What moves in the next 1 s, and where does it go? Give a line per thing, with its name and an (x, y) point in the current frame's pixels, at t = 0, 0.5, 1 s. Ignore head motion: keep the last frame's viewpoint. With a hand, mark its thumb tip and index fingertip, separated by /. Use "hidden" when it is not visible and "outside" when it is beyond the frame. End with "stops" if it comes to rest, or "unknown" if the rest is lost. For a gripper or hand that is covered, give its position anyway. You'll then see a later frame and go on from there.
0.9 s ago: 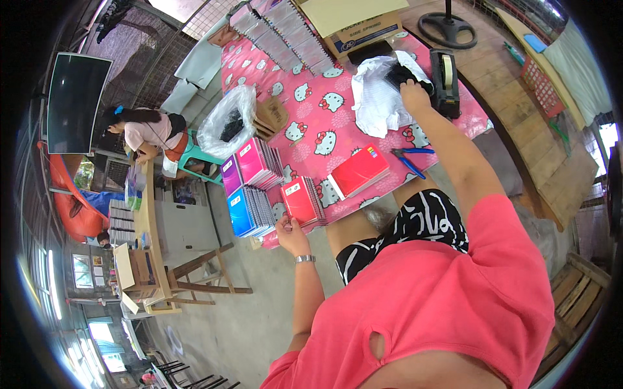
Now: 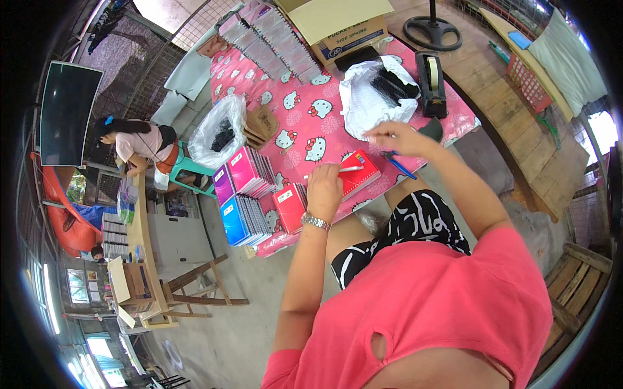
black spiral binding coil: (376, 135) (369, 151) (360, 155)
left hand: (339, 178)/(340, 168) (346, 169)/(343, 164) (354, 168)/(352, 156)
right hand: (375, 140)/(367, 135) (375, 157)/(369, 150) (372, 165)/(369, 157)

